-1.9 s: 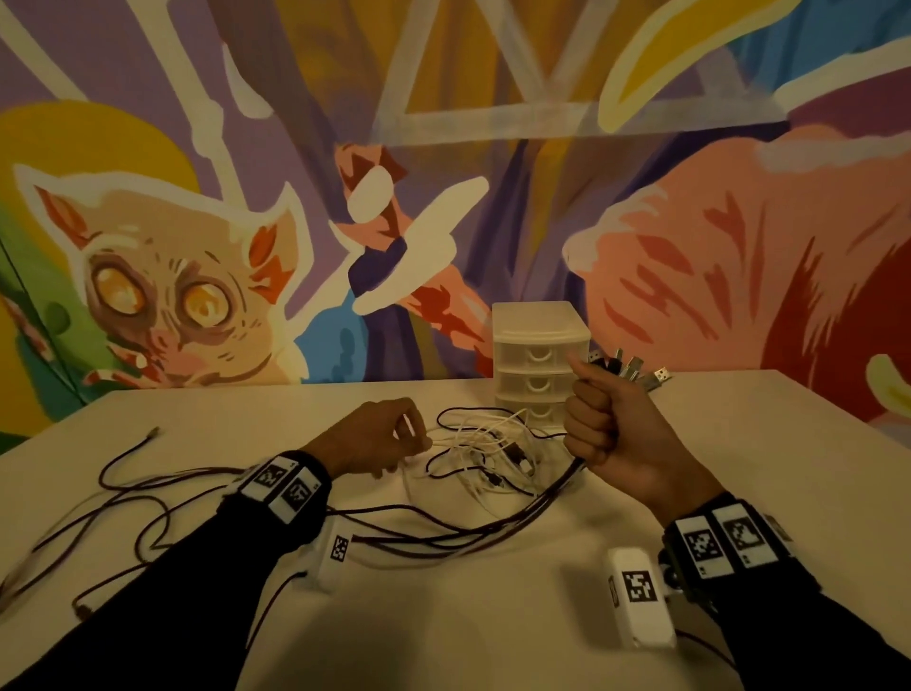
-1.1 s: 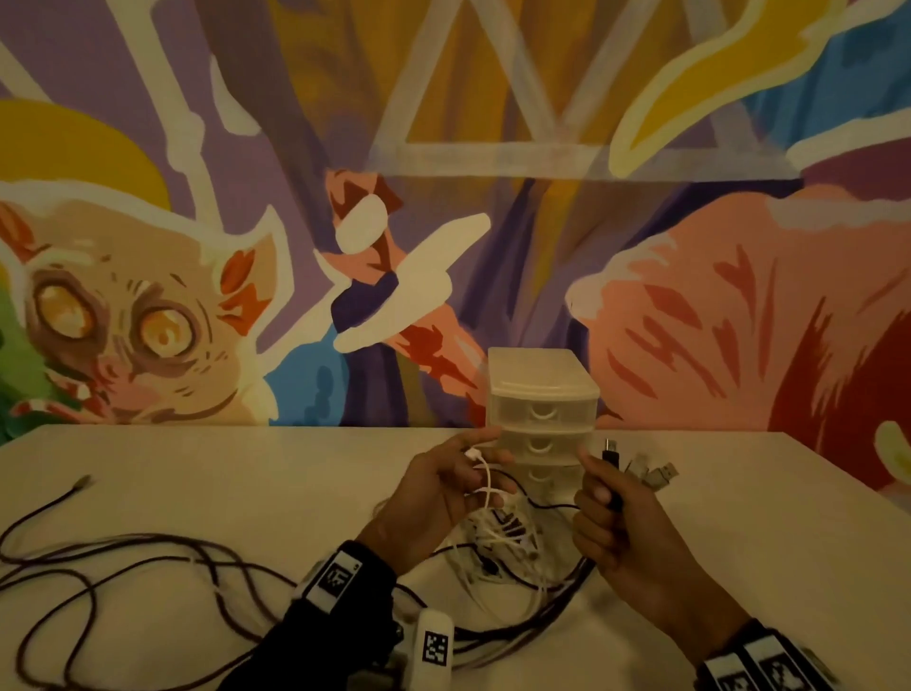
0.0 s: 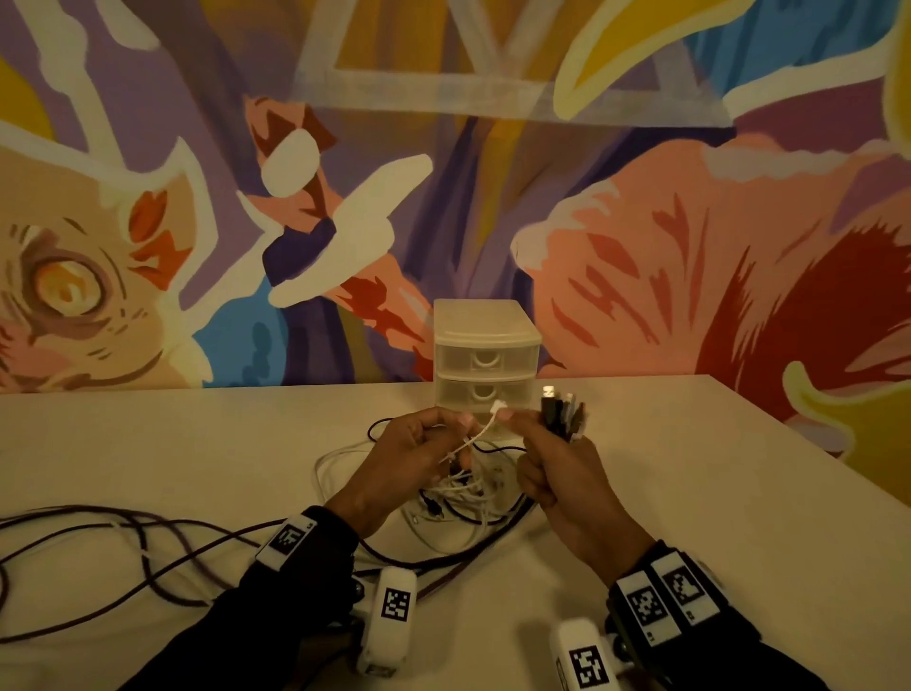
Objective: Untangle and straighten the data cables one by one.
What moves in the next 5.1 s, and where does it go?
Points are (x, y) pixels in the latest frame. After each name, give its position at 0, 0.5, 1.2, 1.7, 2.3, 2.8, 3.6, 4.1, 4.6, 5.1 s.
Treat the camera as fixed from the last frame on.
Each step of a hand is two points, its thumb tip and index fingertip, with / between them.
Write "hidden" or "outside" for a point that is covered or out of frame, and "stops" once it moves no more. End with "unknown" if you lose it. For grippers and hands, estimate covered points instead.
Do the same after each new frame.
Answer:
bundle of data cables: (463, 556) (469, 516) (487, 509) (497, 498) (484, 468) (486, 515) (488, 496) (504, 471) (518, 501) (522, 466)
thin white data cable: (470, 445) (500, 429) (498, 417) (502, 376) (502, 376) (482, 351) (482, 343) (488, 264) (536, 404) (534, 362)
left hand: (465, 417)/(477, 428) (475, 418)/(476, 433) (453, 404)/(448, 411) (490, 452)/(491, 422) (445, 389)/(436, 396) (430, 352)/(435, 374) (424, 334)/(427, 349) (440, 284)/(449, 286) (527, 420)/(521, 419) (483, 426)/(489, 409)
right hand: (507, 416)/(504, 422) (573, 381)/(555, 406) (596, 365)/(609, 406) (548, 376)/(538, 380) (607, 373)/(603, 372) (564, 418)/(559, 430) (601, 378)/(584, 386) (655, 342)/(618, 385) (571, 373)/(585, 388) (646, 348)/(642, 360)

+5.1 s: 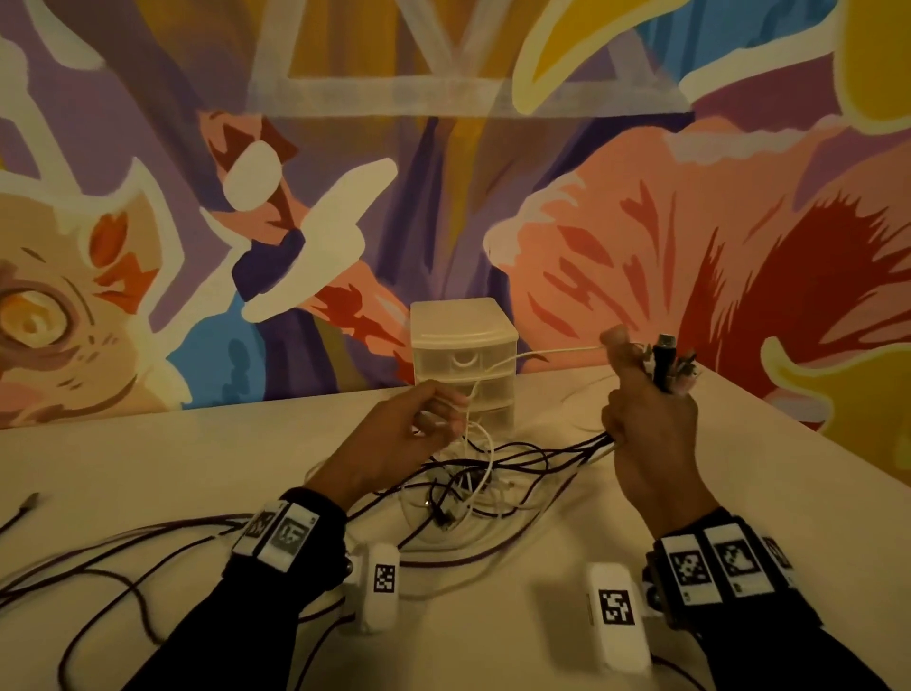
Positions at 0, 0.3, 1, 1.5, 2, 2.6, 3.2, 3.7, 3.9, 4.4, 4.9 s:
bundle of data cables: (505, 464) (515, 472) (507, 495) (519, 467) (505, 489) (516, 477) (512, 495) (505, 485) (492, 473) (475, 500) (489, 499)
thin white data cable: (510, 359) (501, 362) (498, 397) (514, 406) (433, 277) (523, 403) (501, 388) (496, 315) (445, 266) (497, 294) (486, 324)
left hand: (464, 427)/(468, 410) (474, 417)/(463, 409) (484, 417)/(487, 418) (493, 456)/(487, 438) (417, 377)/(417, 380) (501, 438)/(497, 432) (478, 391)/(490, 407) (437, 324)/(454, 331) (356, 289)/(375, 288) (431, 299)/(451, 308) (462, 452)/(460, 419)
right hand: (617, 338)/(616, 349) (601, 349)/(595, 355) (502, 399)/(514, 409) (577, 358)/(584, 363) (528, 387)/(542, 395) (549, 363)/(557, 372) (528, 376)/(533, 388) (548, 360)/(533, 389) (597, 356)/(603, 386) (459, 423)/(466, 410) (517, 379)/(521, 388)

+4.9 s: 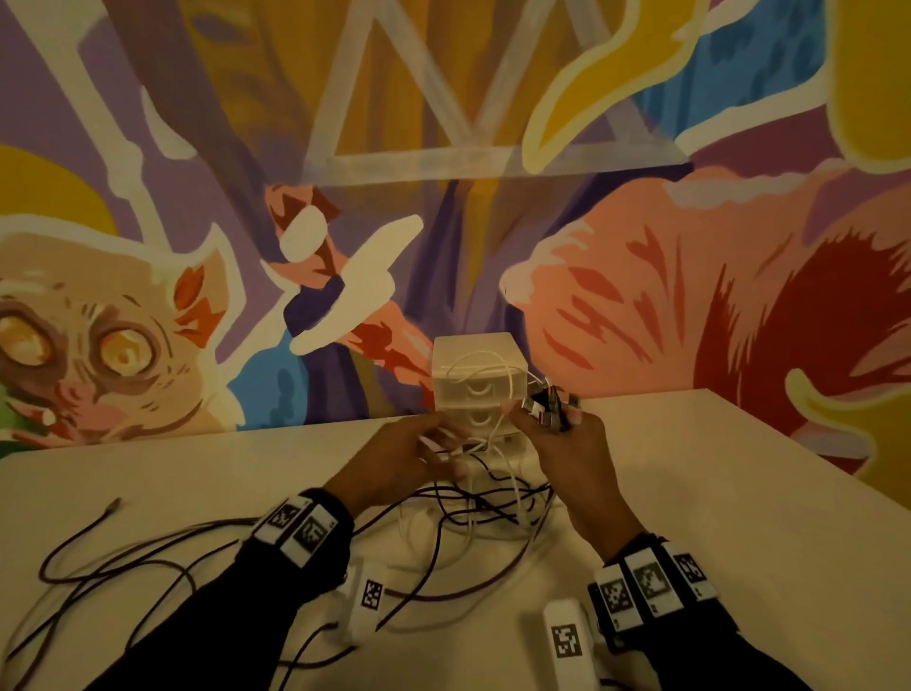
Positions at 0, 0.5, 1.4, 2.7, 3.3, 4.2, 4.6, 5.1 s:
bundle of data cables: (491, 510) (496, 493) (468, 488) (362, 376) (409, 583) (484, 564) (477, 566) (467, 563)
thin white data cable: (491, 356) (522, 372) (361, 397) hidden hidden hidden hidden hidden
white data cable: hidden hidden hidden (412, 571) (412, 571) (479, 486) (471, 418) (455, 417)
left hand: (470, 468)/(469, 440) (443, 468)/(443, 476) (152, 420)/(117, 390) (203, 303)/(173, 370) (370, 458)/(353, 460) (487, 476)/(487, 468) (474, 462)/(482, 413) (438, 425)/(446, 411)
right hand: (517, 404)/(521, 412) (570, 387)/(569, 403) (610, 371)/(621, 405) (570, 344)/(591, 377) (508, 416)/(541, 461) (547, 444)/(579, 461) (539, 445)/(576, 465) (499, 415)/(501, 442)

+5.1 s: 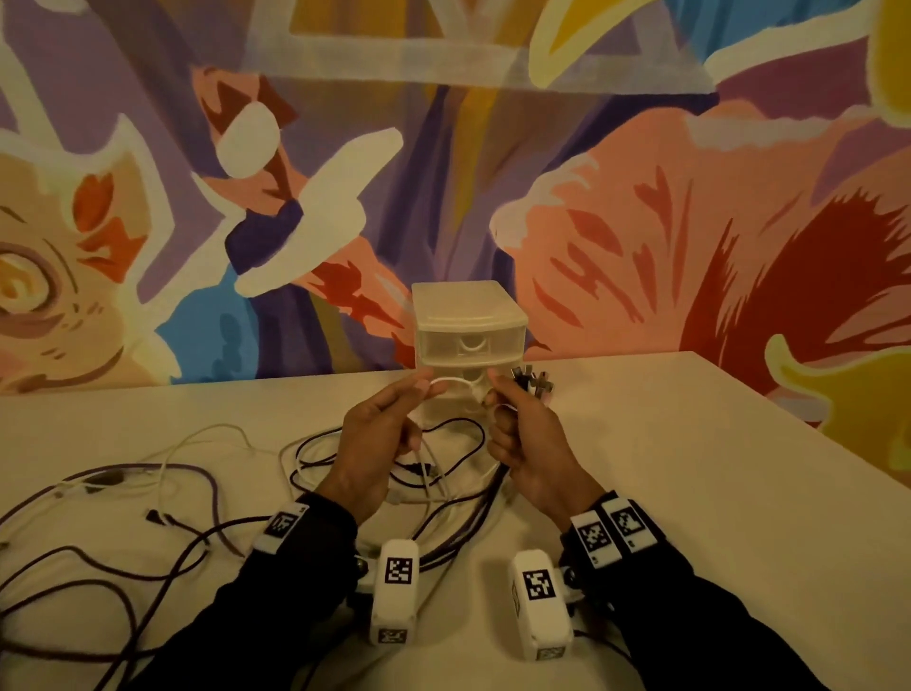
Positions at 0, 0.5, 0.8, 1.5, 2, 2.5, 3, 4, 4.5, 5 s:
bundle of data cables: (453, 544) (460, 524) (460, 514) (464, 531) (455, 506) (456, 505) (459, 493) (460, 498) (460, 513) (462, 492)
white data cable: (448, 380) (482, 409) (493, 418) (479, 404) (470, 350) (469, 346) (498, 363) (507, 365) (527, 342) (518, 378)
left hand: (420, 387)/(430, 371) (462, 415)/(473, 421) (469, 415)/(467, 428) (438, 396)/(424, 400) (432, 377)/(414, 393) (440, 379)/(427, 384) (477, 419)/(454, 422) (473, 411)/(459, 416) (470, 400)/(458, 399) (391, 402)/(362, 382)
right hand: (492, 376)/(494, 408) (503, 384)/(491, 385) (526, 369)/(527, 395) (535, 360)/(530, 392) (550, 350)/(533, 357) (531, 381)/(537, 364) (550, 338)/(561, 348) (537, 338)/(543, 349) (484, 376)/(491, 374) (559, 343)/(563, 355)

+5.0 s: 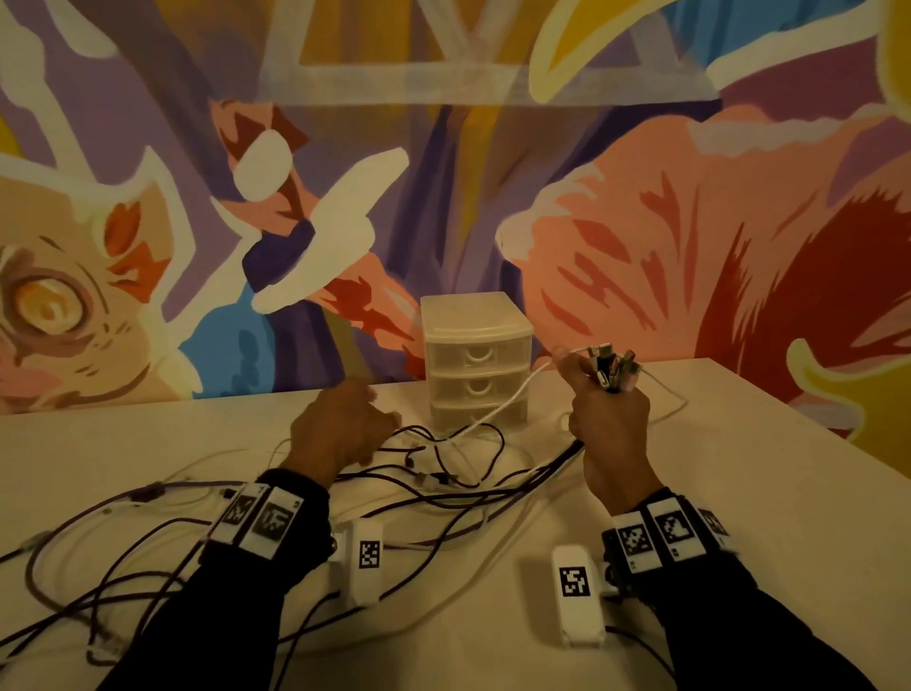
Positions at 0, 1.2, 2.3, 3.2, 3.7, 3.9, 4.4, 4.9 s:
bundle of data cables: (470, 502) (388, 549) (448, 386) (344, 560) (426, 570) (436, 562) (450, 547) (439, 534)
white data cable: (520, 388) (320, 309) hidden hidden hidden hidden hidden hidden
white data cable: hidden hidden (383, 567) (383, 567) (468, 487) (467, 487) (468, 386) (497, 430)
left hand: (400, 413)/(372, 394) (104, 293)/(122, 303) (353, 396)/(315, 424) (183, 469)/(130, 465) (452, 493)/(458, 482) (438, 495)/(433, 476) (409, 349)/(419, 344) (428, 415)/(445, 411)
right hand: (562, 352)/(569, 364) (556, 353)/(587, 370) (631, 295)/(663, 326) (472, 397)/(511, 413) (501, 425)/(557, 446) (508, 420)/(558, 444) (519, 402)/(560, 437) (494, 387)/(487, 402)

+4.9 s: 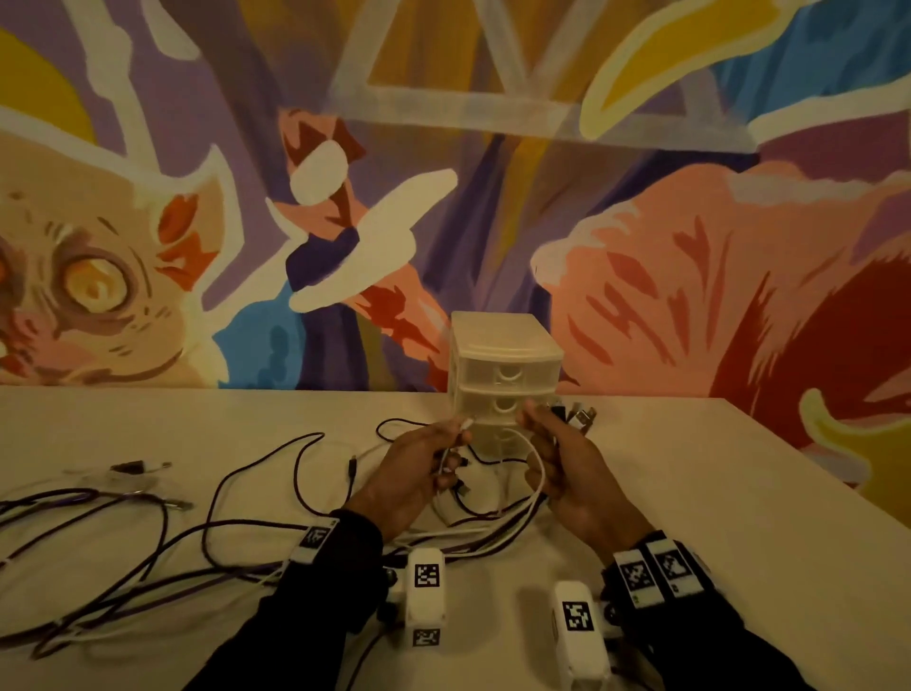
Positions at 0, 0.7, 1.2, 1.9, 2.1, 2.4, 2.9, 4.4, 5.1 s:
bundle of data cables: (463, 546) (481, 548) (474, 526) (475, 509) (473, 507) (475, 527) (472, 508) (434, 516) (473, 537)
white data cable: (530, 449) (504, 449) (530, 440) (536, 448) (527, 446) (509, 436) (541, 396) (399, 379) hidden
thin black data cable: (399, 427) (399, 427) (399, 427) (399, 427) (399, 427) (399, 427) (399, 427) (399, 427) (480, 460)
left hand: (457, 428)/(473, 425) (483, 419)/(488, 437) (508, 431)/(501, 472) (503, 421)/(472, 441) (491, 416)/(462, 414) (479, 389)/(476, 384) (479, 391)/(481, 420) (223, 346)/(195, 376) (451, 485)/(466, 482)
right hand: (526, 407)/(519, 421) (512, 426)/(515, 436) (560, 406)/(547, 425) (609, 397)/(623, 447) (639, 393)/(642, 445) (556, 405)/(535, 422) (612, 396)/(591, 393) (614, 402)/(611, 420) (574, 413)/(615, 441)

